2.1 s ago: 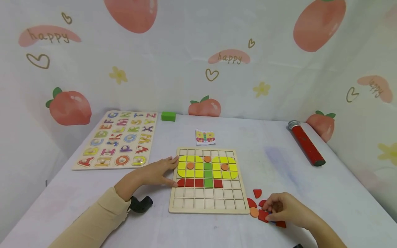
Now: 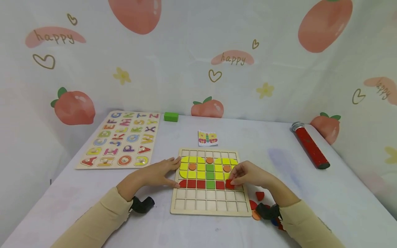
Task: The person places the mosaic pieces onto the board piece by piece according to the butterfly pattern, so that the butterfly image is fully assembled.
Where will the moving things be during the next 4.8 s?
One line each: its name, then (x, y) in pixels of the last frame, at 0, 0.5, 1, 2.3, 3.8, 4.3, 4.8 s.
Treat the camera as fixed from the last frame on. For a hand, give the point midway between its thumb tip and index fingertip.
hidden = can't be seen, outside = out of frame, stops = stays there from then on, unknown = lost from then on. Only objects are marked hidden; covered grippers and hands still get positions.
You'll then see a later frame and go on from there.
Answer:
red quarter-circle tile: (253, 205) (253, 205) (253, 205) (253, 205) (243, 188) (238, 186) (238, 187)
right hand: (229, 184) (229, 185) (228, 186) (252, 199) (241, 187) (235, 185) (234, 186)

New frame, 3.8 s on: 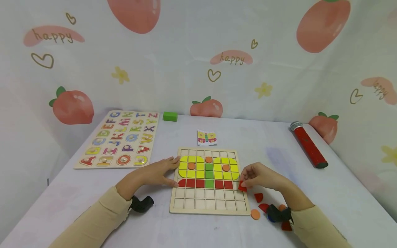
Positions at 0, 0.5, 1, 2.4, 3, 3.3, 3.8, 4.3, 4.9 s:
red quarter-circle tile: (259, 198) (259, 198) (259, 198) (259, 198) (242, 192) (238, 194) stops
right hand: (240, 186) (234, 184) (233, 185) (256, 199) (242, 192) (238, 192) (238, 195) (254, 202) (253, 215)

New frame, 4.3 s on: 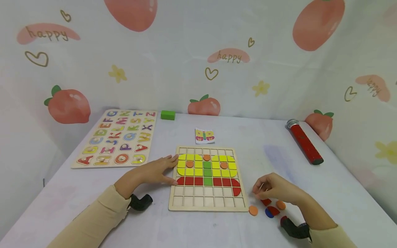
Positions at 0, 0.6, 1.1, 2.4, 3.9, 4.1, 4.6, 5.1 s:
orange round tile: (253, 210) (253, 210) (246, 199) (228, 192) stops
red quarter-circle tile: (274, 211) (274, 211) (274, 211) hidden (273, 210) (273, 209) (260, 195) (236, 182)
right hand: (252, 198) (251, 212) (243, 198) (227, 191) (271, 213) (270, 212) (256, 195) (233, 185)

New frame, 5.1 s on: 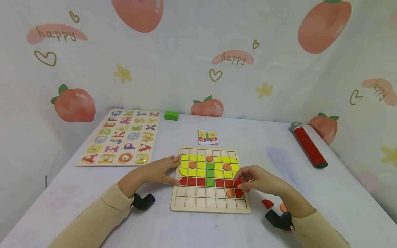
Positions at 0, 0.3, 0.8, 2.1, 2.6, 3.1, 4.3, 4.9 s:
red quarter-circle tile: (239, 183) (228, 187) (221, 192) stops
blue semicircle tile: (272, 218) (272, 218) (272, 218) (272, 218) (272, 218) (272, 218) (270, 219) (252, 201)
right hand: (235, 187) (225, 188) (219, 191) (219, 194) (240, 196) (264, 212) (268, 221) (249, 203)

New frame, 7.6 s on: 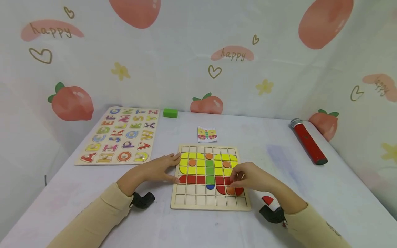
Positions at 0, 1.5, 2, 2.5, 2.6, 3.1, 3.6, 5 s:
red quarter-circle tile: hidden (284, 218) (276, 212) (263, 203) (260, 201) (238, 185) (218, 181) (200, 188)
orange round tile: (284, 204) (284, 204) (275, 194) hidden hidden hidden hidden (263, 185)
red quarter-circle tile: (267, 200) (267, 200) (267, 200) (259, 198) stops
right hand: (229, 187) (284, 221) (275, 213) (262, 204) (259, 202) (234, 187) (214, 183) (200, 187)

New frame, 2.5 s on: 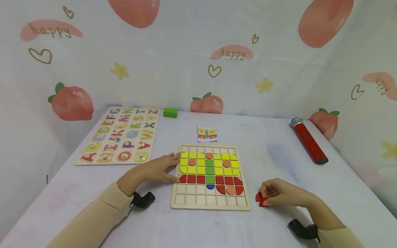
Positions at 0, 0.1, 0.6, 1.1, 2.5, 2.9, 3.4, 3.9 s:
red quarter-circle tile: (264, 203) (261, 201) (239, 185) (218, 180) (200, 188) stops
right hand: (262, 203) (259, 201) (234, 186) (214, 183) (200, 187) (200, 190) (201, 189) (234, 180)

